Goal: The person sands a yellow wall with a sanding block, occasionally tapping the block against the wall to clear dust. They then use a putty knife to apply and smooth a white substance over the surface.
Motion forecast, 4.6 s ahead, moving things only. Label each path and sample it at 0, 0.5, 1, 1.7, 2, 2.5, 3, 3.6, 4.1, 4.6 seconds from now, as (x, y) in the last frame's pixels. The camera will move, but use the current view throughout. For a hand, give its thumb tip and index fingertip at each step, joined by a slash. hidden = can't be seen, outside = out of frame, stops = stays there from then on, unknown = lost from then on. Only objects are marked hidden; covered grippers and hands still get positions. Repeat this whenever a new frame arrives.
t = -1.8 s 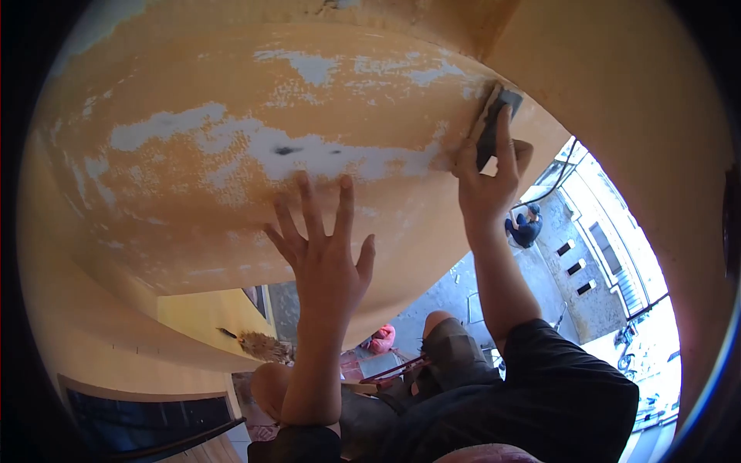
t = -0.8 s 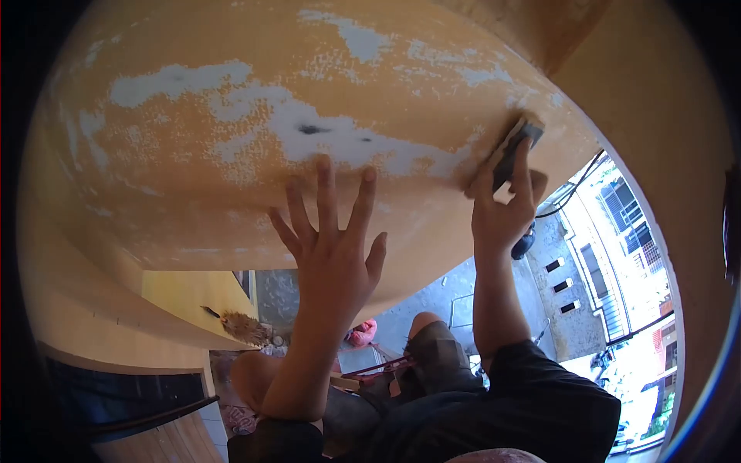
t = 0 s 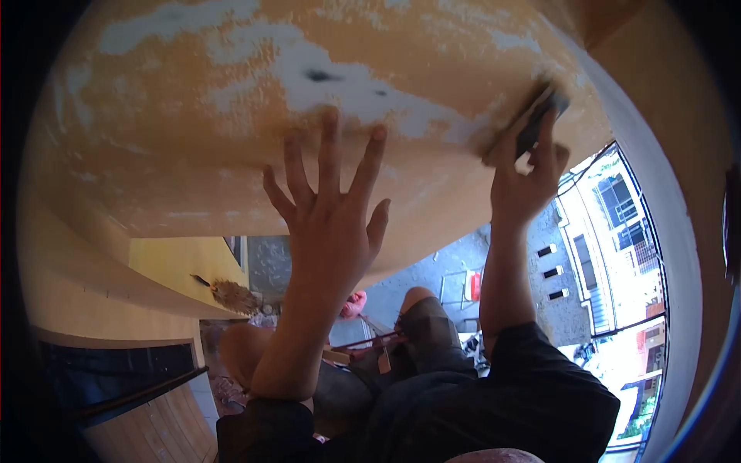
dark gray sanding block: (529, 124) (494, 164) (380, 286) (358, 315) (353, 319) (355, 324) (373, 321) (369, 325) (379, 321) (484, 240)
left hand: (376, 203)/(380, 133) (372, 204)/(373, 137) (371, 205)/(375, 140) (355, 204)/(364, 153) (351, 203)/(355, 158) (341, 192)/(350, 157) (341, 192)/(345, 159) (339, 197)/(338, 160) (338, 194)/(338, 161) (367, 186)/(359, 157)
right hand: (500, 143)/(538, 110) (476, 179)/(517, 149) (378, 299)/(386, 275) (358, 329)/(358, 303) (354, 334)/(352, 307) (357, 337)/(355, 312) (369, 329)/(374, 304) (368, 334)/(372, 306) (382, 331)/(383, 299) (479, 258)/(503, 219)

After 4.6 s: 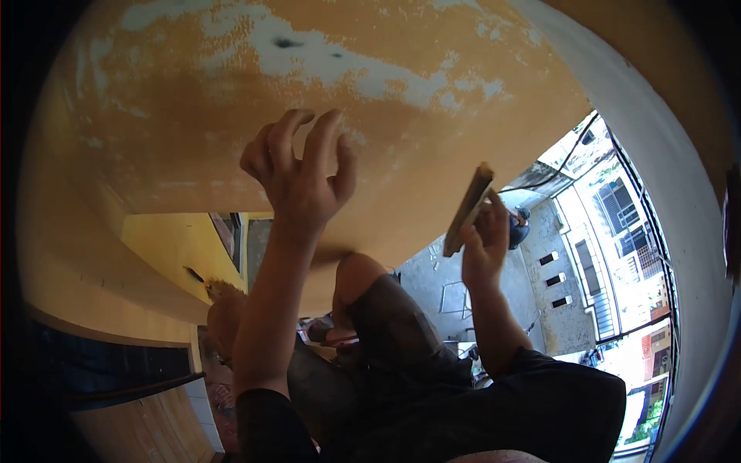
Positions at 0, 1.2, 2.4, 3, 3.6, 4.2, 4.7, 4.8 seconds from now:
dark gray sanding block: (468, 210) (491, 95) (494, 96) (506, 81) (507, 173) (486, 156) (482, 156) (476, 156)
left hand: (339, 139)/(330, 109) (370, 129)/(344, 79) (372, 123)/(343, 72) (368, 130)/(343, 78) (356, 125)/(342, 82) (355, 121)/(346, 80) (352, 121)/(342, 81) (345, 124)/(336, 86)
right hand: (464, 227)/(487, 189) (471, 106)/(505, 84) (475, 107)/(509, 84) (482, 87)/(523, 71) (496, 182)/(525, 165) (475, 170)/(503, 149) (468, 177)/(494, 149) (462, 178)/(488, 150)

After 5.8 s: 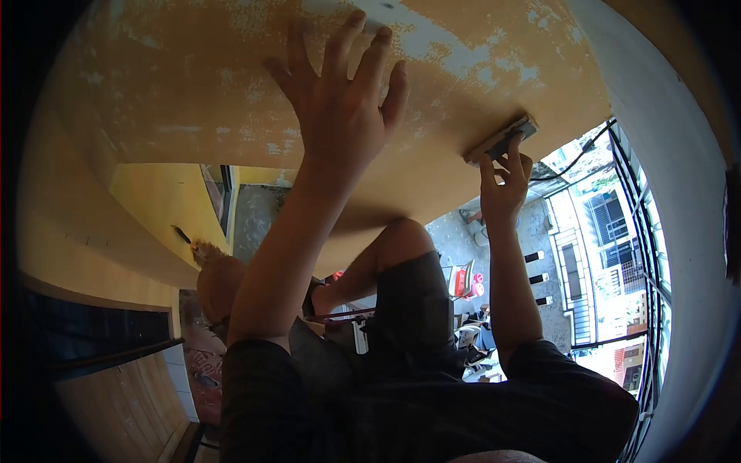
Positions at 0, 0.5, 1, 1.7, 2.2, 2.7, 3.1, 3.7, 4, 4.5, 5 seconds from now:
dark gray sanding block: (501, 140) (503, 141) (505, 141) (505, 140) (505, 139) (505, 140) (513, 116) (516, 90) (520, 92) (481, 139) (509, 113)
left hand: (399, 68)/(392, 35) (408, 73)/(388, 34) (408, 91)/(393, 35) (409, 66)/(402, 33) (435, 74)/(441, 45) (446, 76)/(449, 41) (374, 109)/(359, 68) (363, 116)/(353, 75) stops
right hand: (484, 159)/(514, 134) (485, 159)/(515, 134) (485, 162)/(516, 134) (484, 161)/(517, 135) (484, 158)/(520, 134) (483, 154)/(516, 136) (492, 128)/(531, 110) (490, 101)/(530, 77) (494, 105)/(534, 85) (460, 151)/(496, 131) (479, 124)/(522, 108)

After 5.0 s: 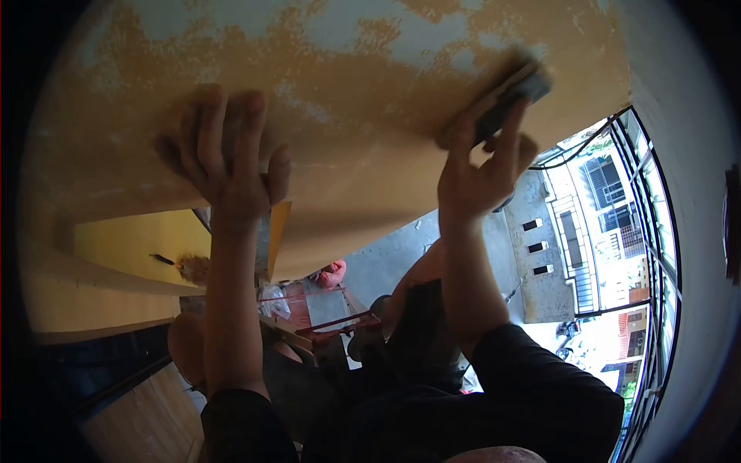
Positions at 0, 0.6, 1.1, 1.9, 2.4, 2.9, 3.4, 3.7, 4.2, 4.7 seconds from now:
dark gray sanding block: (500, 106) (493, 112) (499, 103) (553, 76) (557, 70) (479, 166) (402, 268) (471, 215) (464, 208) (447, 198)
left hand: (288, 150)/(257, 93) (283, 148)/(255, 99) (283, 146)/(258, 94) (288, 147)/(267, 102) (285, 144)/(271, 100) (286, 143)/(266, 97) (438, 252)/(438, 224) (457, 257)/(442, 214) (464, 247)/(453, 217) (440, 232)/(431, 209)
right hand: (458, 124)/(518, 100) (458, 126)/(517, 105) (467, 122)/(520, 95) (530, 91)/(583, 72) (530, 89)/(579, 61) (463, 184)/(511, 151) (394, 265)/(419, 230) (459, 227)/(498, 199) (456, 238)/(477, 209) (414, 251)/(454, 207)

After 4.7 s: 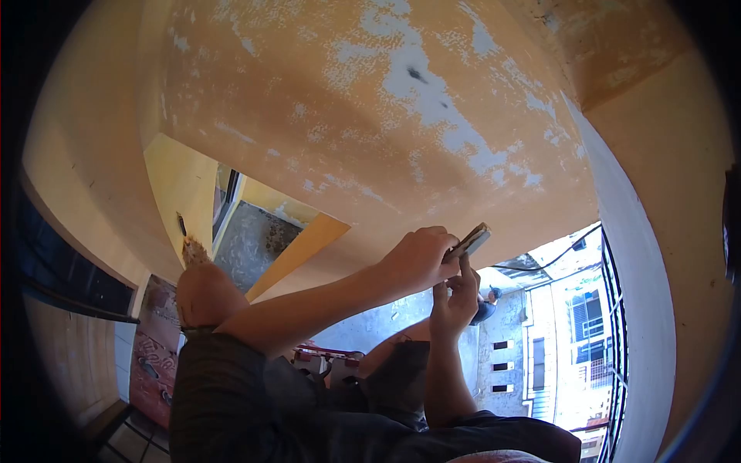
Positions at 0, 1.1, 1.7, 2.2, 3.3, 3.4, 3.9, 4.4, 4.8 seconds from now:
dark gray sanding block: (462, 248) (519, 205) (528, 180) (538, 176) (528, 184) (534, 180) (533, 182) (532, 185) (499, 229)
left hand: (454, 263)/(451, 251) (450, 176)/(458, 135) (439, 175)/(436, 114) (438, 173)/(442, 114) (435, 167)/(436, 115) (436, 168)/(437, 116) (438, 166)/(436, 112) (427, 161)/(445, 116) (415, 161)/(441, 115)
right hand: (432, 277)/(463, 257) (491, 217)/(525, 210) (504, 188)/(540, 178) (509, 187)/(542, 176) (498, 195)/(529, 180) (507, 188)/(538, 175) (502, 194)/(533, 178) (502, 196)/(534, 183) (479, 244)/(511, 224)

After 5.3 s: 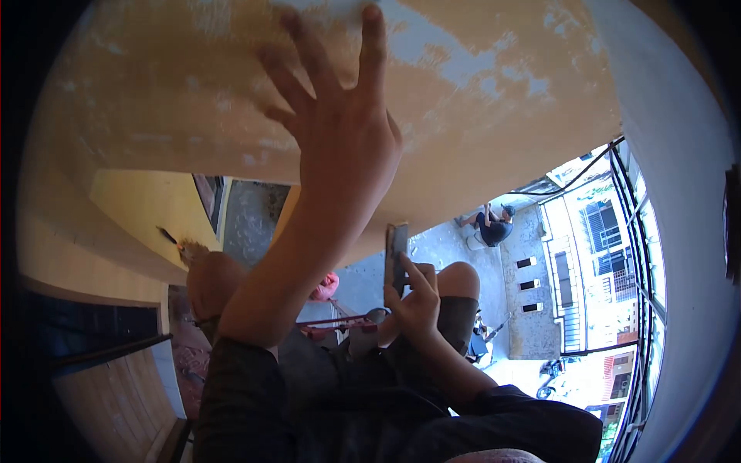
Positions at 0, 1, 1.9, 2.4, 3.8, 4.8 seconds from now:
dark gray sanding block: (396, 262) (378, 272) hidden hidden (536, 203) (509, 127)
left hand: (352, 98)/(380, 16) (318, 227)/(331, 185) (262, 271)/(261, 229) (255, 254)/(246, 212) (322, 93)/(273, 29) (474, 133)/(485, 83)
right hand: (386, 289)/(403, 256) (372, 289)/(385, 256) (391, 283)/(395, 258) (386, 299)/(393, 267) (516, 235)/(533, 210) (481, 157)/(520, 135)

